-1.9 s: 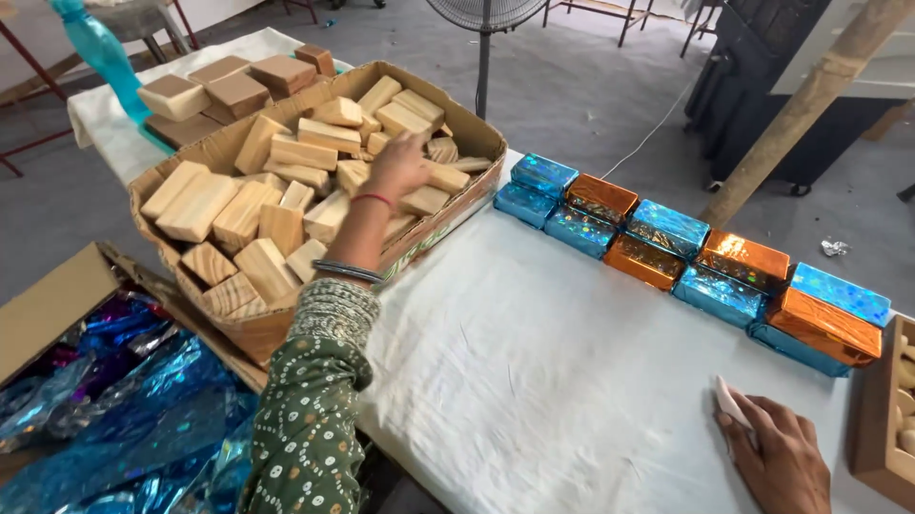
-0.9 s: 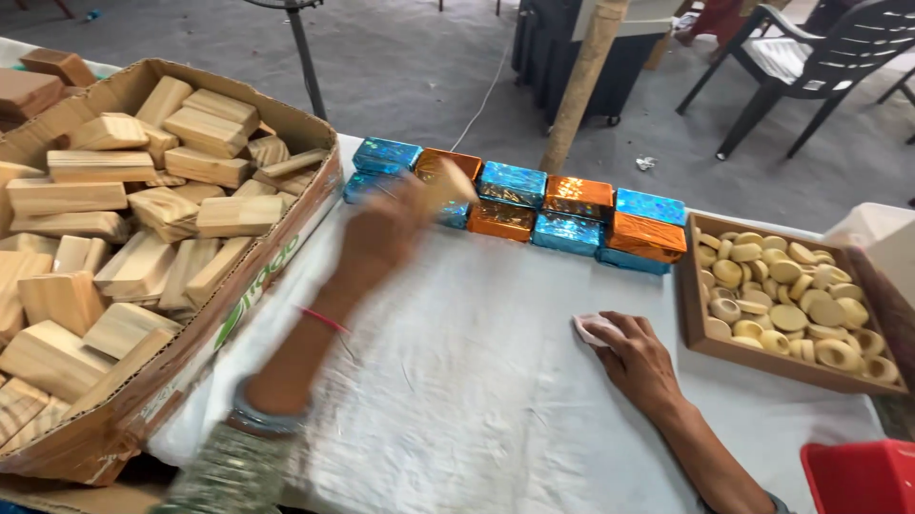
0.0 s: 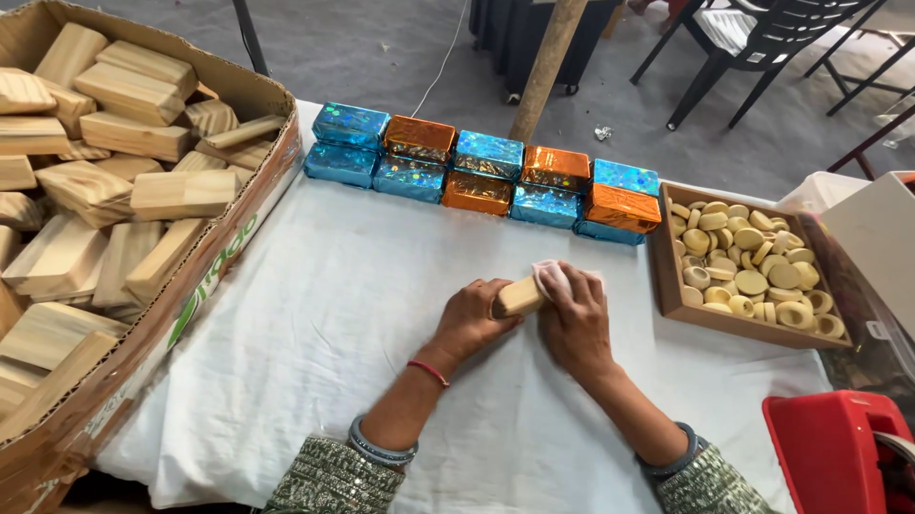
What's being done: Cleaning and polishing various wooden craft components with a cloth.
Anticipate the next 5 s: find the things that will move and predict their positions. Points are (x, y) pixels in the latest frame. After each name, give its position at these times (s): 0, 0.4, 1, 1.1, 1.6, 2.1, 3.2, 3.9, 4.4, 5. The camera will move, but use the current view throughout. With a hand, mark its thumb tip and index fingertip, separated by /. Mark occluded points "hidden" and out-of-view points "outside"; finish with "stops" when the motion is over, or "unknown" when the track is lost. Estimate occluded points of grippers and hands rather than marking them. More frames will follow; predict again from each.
wooden box with two round hollows: (520, 297) (514, 297) (520, 295) (513, 299) (520, 296) (519, 293) (507, 283) (474, 290) (456, 285) (498, 312)
flat wooden lid: hidden hidden hidden hidden hidden hidden hidden (507, 311) (454, 372) (490, 387)
pale pink cloth: (552, 278) (557, 276) (571, 270) (551, 277) (547, 277) (550, 275) (560, 291) (531, 299) (525, 331) (523, 323)
left hand: (520, 322)/(512, 287) (514, 319)/(505, 288) (508, 289)/(506, 275) (502, 281)/(511, 278) (523, 310)/(507, 282) (522, 313)/(499, 281) (480, 263)/(470, 244) (453, 247)/(483, 236) (435, 241)/(468, 241) (473, 258)/(514, 256)
right hand: (550, 301)/(544, 270) (535, 307)/(528, 273) (564, 291)/(554, 259) (548, 300)/(536, 269) (547, 301)/(537, 269) (552, 299)/(543, 268) (564, 279)/(549, 280) (529, 297)/(522, 288) (525, 322)/(524, 309) (511, 340)/(515, 312)

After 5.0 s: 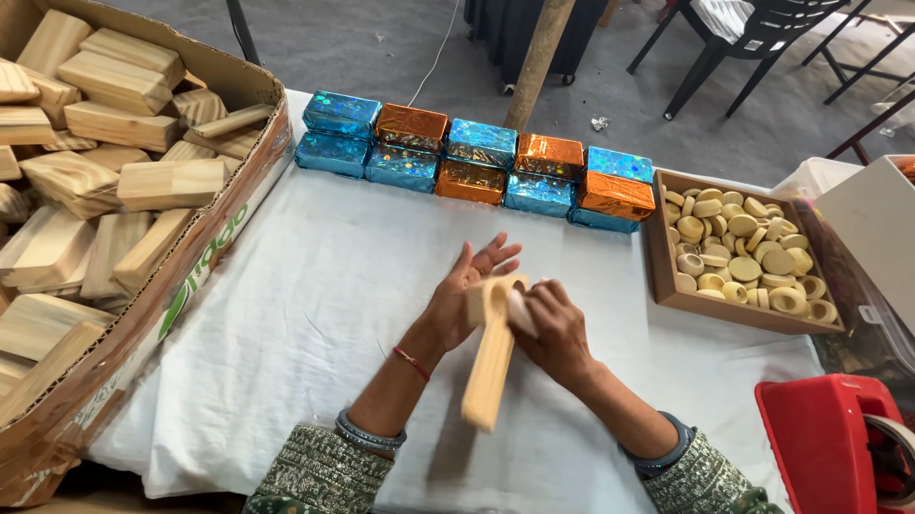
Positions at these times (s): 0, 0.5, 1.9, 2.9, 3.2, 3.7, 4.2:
flat wooden lid: (488, 374) (469, 237) (496, 240) (497, 236) (505, 235) (470, 223) (514, 239)
pale pink cloth: (520, 311) (494, 325) (496, 364) (490, 372) (495, 357) (521, 340) (508, 336)
left hand: (470, 246)/(511, 245) (479, 262)/(496, 259) (478, 258)/(507, 265) (486, 259)/(509, 261) (493, 261)/(517, 263) (479, 257)/(501, 248) (507, 272)/(523, 267)
right hand: (509, 328)/(512, 300) (494, 336)/(491, 313) (503, 332)/(490, 311) (502, 329)/(489, 312) (504, 324)/(496, 304) (523, 308)/(507, 297) (520, 305)/(515, 279)

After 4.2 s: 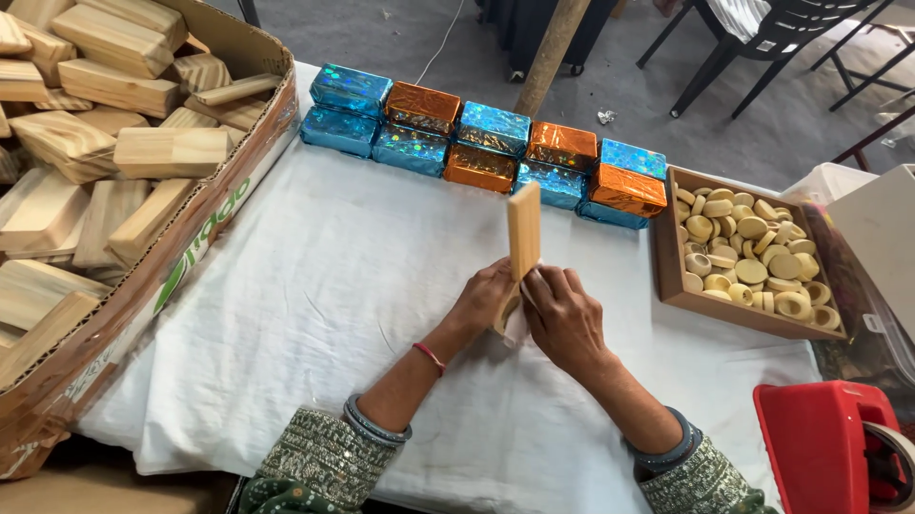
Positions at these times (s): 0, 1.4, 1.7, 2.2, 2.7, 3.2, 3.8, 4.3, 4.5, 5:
wooden box with two round hollows: (509, 303) (524, 282) (527, 267) (507, 303) (515, 292) (503, 275) (517, 253) (508, 281) (506, 276) (503, 264)
flat wooden lid: (525, 230) (566, 252) (566, 275) (512, 219) (531, 231) (491, 200) (544, 235) (523, 213) (516, 207) (467, 198)
pale pink cloth: (515, 328) (531, 321) (542, 330) (535, 287) (544, 310) (530, 296) (517, 336) (487, 350) (490, 338) (536, 297)
left hand: (516, 264)/(532, 259) (529, 270)/(527, 240) (527, 271)/(524, 230) (511, 258)/(533, 259) (516, 261)/(530, 253) (496, 245)/(517, 244) (512, 250)/(512, 220) (502, 246)/(520, 232) (502, 246)/(523, 243) (490, 243)/(513, 241)
right hand: (528, 297)/(525, 271) (533, 295)/(528, 282) (558, 285)/(542, 281) (538, 289)/(527, 264) (544, 281)/(531, 266) (550, 289)/(538, 271) (519, 309)/(509, 289) (514, 313)/(501, 293) (515, 313)/(504, 286) (553, 282)/(542, 268)

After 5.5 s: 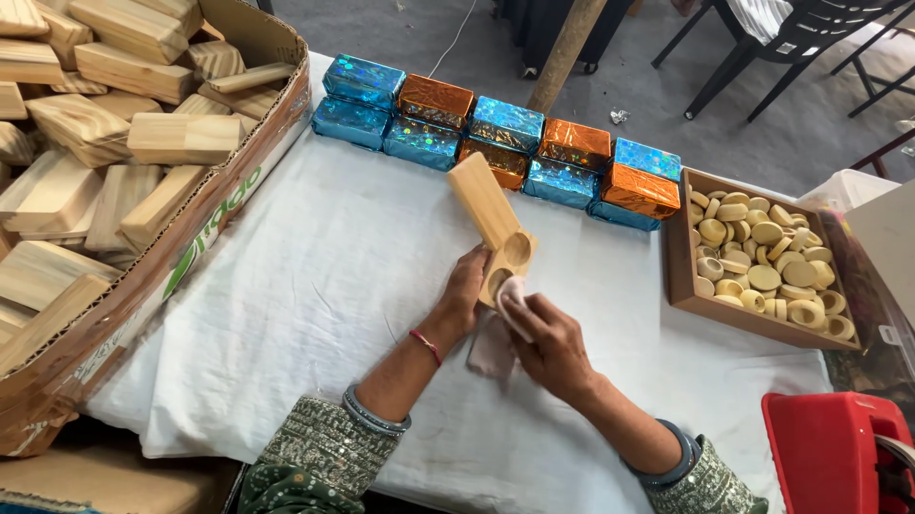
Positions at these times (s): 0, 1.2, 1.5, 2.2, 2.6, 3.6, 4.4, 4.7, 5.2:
wooden box with two round hollows: (506, 268) (516, 283) (513, 284) (512, 267) (511, 276) (512, 278) (512, 262) (520, 263) (534, 290)
flat wooden lid: (483, 198) (507, 207) (501, 207) (494, 199) (493, 202) (492, 205) (474, 221) (489, 225) (525, 231)
pale pink cloth: (500, 326) (552, 278) (549, 275) (509, 309) (517, 312) (535, 314) (536, 281) (539, 286) (565, 310)
left hand: (493, 244)/(514, 241) (505, 249)/(527, 253) (502, 246)/(524, 245) (488, 235)/(514, 238) (499, 242)/(522, 245) (504, 245)/(523, 253) (501, 247)/(510, 242) (505, 250)/(520, 249) (529, 269)/(541, 271)
right hand: (521, 319)/(509, 290) (556, 276)/(553, 252) (545, 288)/(541, 258) (508, 330)/(495, 306) (523, 329)/(514, 306) (548, 283)/(548, 263) (515, 313)/(539, 259) (534, 301)/(535, 267) (587, 258)/(557, 257)

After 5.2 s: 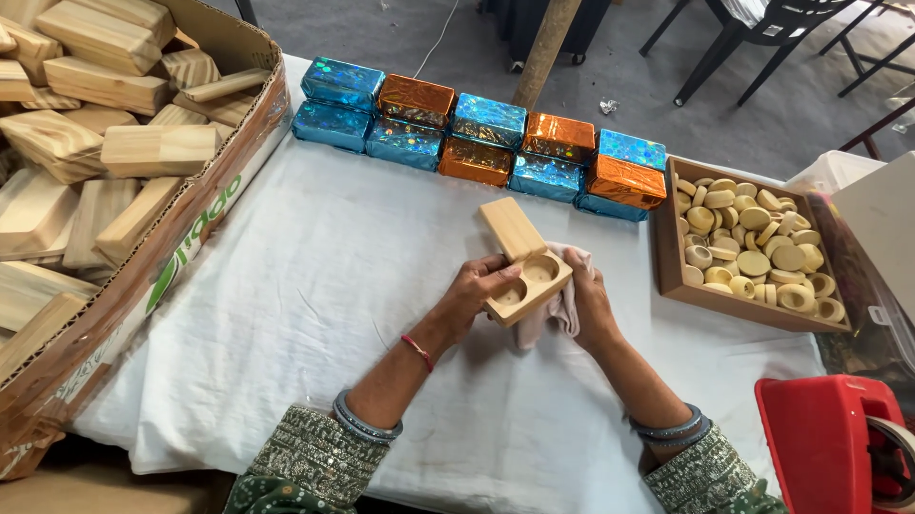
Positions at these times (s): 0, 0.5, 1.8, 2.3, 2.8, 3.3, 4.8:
wooden box with two round hollows: (525, 287) (506, 247) (519, 255) (508, 255) (505, 250) (517, 269) (501, 256)
flat wooden lid: (512, 228) (458, 197) (507, 309) (539, 291) (508, 309) (542, 331) hidden
pale pink cloth: (556, 306) (527, 287) (568, 258) (536, 253) (541, 287) (573, 260) (533, 275)
left hand: (517, 266)/(530, 267) (497, 246)/(500, 226) (484, 247)/(501, 254) (490, 253)/(511, 261) (479, 236)/(495, 247) (506, 253)/(520, 254) (495, 243)/(501, 241)
right hand: (575, 253)/(547, 253) (519, 300)/(529, 268) (557, 276)/(569, 241) (527, 298)/(534, 271) (541, 302)/(534, 289) (559, 263)/(565, 248) (508, 306)/(530, 256)

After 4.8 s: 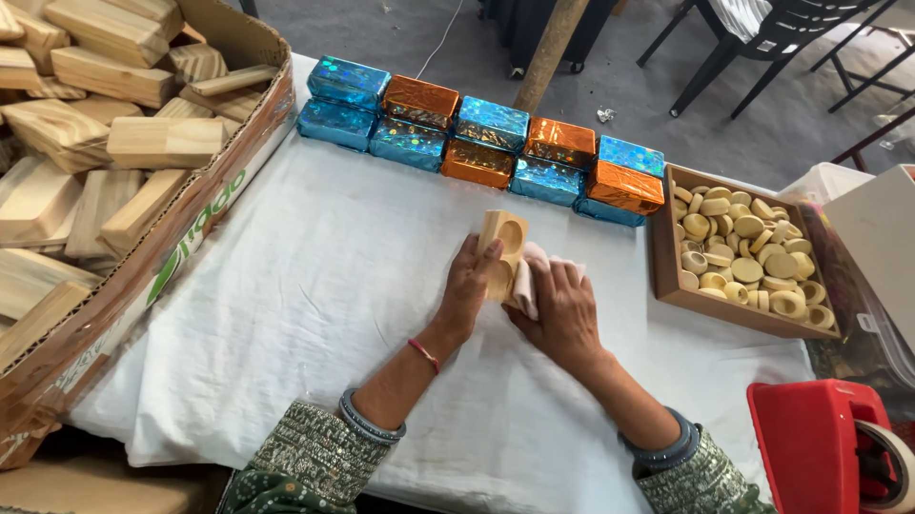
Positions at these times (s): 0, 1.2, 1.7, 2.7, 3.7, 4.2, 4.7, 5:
wooden box with two round hollows: (500, 257) (491, 263) (480, 268) (469, 270) (491, 278) (454, 270) (505, 276) (518, 273)
flat wooden lid: hidden hidden (519, 277) (519, 290) (533, 290) (512, 279) (544, 241) (544, 241)
pale pink cloth: (532, 277) (527, 276) (525, 295) (557, 307) (548, 301) (516, 344) (535, 327) (547, 325)
left hand: (495, 244)/(500, 242) (480, 232)/(497, 235) (461, 228)/(484, 239) (439, 232)/(447, 236) (483, 252)/(498, 239) (412, 232)/(433, 233) (485, 260)/(495, 254) (501, 263)/(512, 253)
right hand: (507, 307)/(530, 258) (514, 306)/(527, 252) (519, 313)/(512, 292) (562, 326)/(552, 313) (507, 337)/(502, 302) (514, 326)/(504, 309) (526, 291)/(532, 264) (541, 284)/(555, 263)

